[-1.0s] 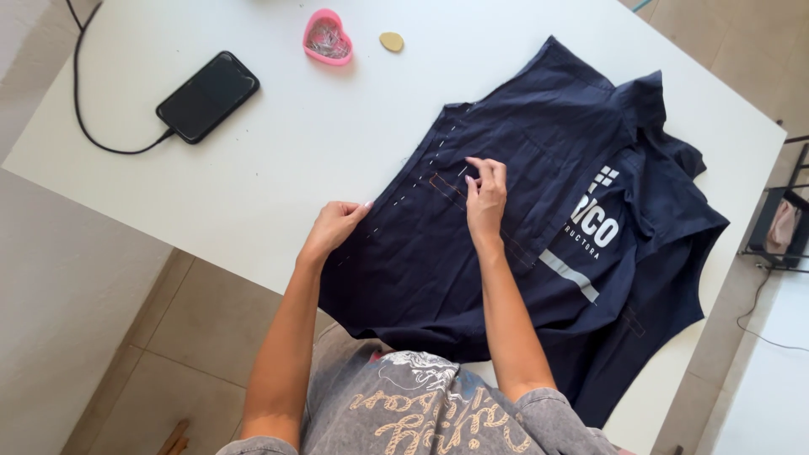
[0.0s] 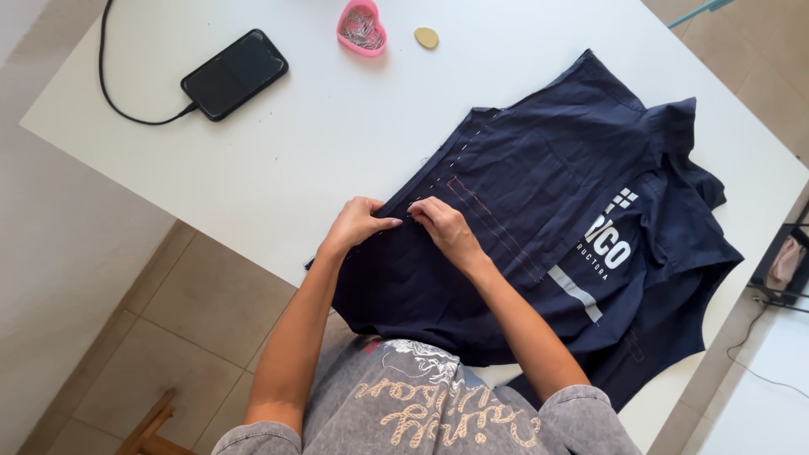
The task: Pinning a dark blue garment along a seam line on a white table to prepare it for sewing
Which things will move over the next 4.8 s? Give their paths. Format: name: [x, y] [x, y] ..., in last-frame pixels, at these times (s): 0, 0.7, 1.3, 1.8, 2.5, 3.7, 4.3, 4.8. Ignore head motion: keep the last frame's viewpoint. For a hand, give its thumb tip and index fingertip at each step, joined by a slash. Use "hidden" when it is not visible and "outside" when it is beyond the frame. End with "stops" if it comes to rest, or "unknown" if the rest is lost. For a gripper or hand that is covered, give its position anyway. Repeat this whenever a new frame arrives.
dark blue shirt with white logo: [550, 221] [546, 221] [548, 222] [549, 223] [530, 191] [544, 187] [538, 222] [542, 230]
small silver sewing pin: hidden hidden hidden hidden hidden [374, 23] [376, 144] [377, 250]
left hand: [395, 223]/[390, 219] [395, 225]/[390, 222] [398, 223]/[395, 217] [395, 220]/[397, 220] [366, 252]/[349, 257] [365, 251]/[333, 249] [362, 260]/[365, 252] [363, 258]/[361, 252]
right hand: [413, 215]/[409, 213] [411, 209]/[410, 216] [409, 211]/[409, 212] [414, 217]/[408, 213] [380, 39]/[384, 35] [380, 19]/[375, 20] [381, 207]/[381, 212] [384, 243]/[380, 247]

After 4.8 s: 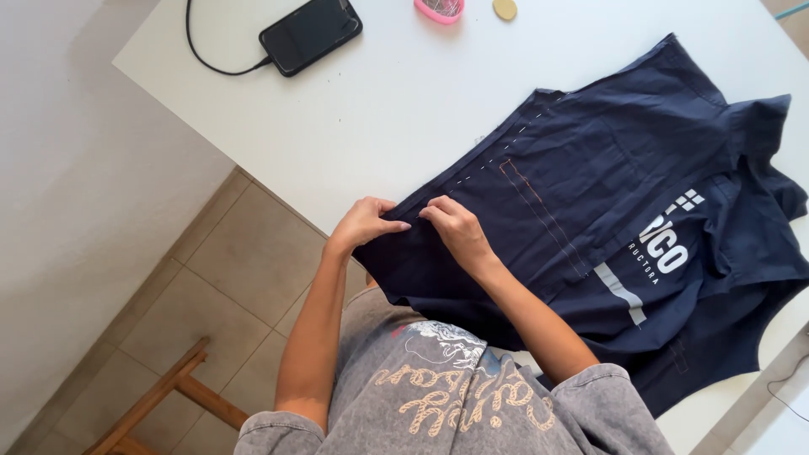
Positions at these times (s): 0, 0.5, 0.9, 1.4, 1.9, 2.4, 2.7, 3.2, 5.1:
dark blue shirt with white logo: [594, 215] [596, 212] [603, 222] [613, 231] [609, 243] [642, 251] [621, 239] [630, 210] outside
left hand: [403, 227]/[401, 221] [409, 227]/[406, 215] [411, 225]/[412, 219] [408, 221]/[405, 217] [548, 312]/[577, 271] [634, 303]/[642, 302] [438, 68]/[457, 57] [479, 58]/[491, 62] unknown
right hand: [427, 211]/[422, 215] [423, 213]/[421, 217] [424, 215]/[424, 216] [448, 223]/[446, 216] [593, 289]/[587, 277] [587, 201]/[588, 186] [606, 128]/[611, 116] [765, 78]/[782, 73] outside

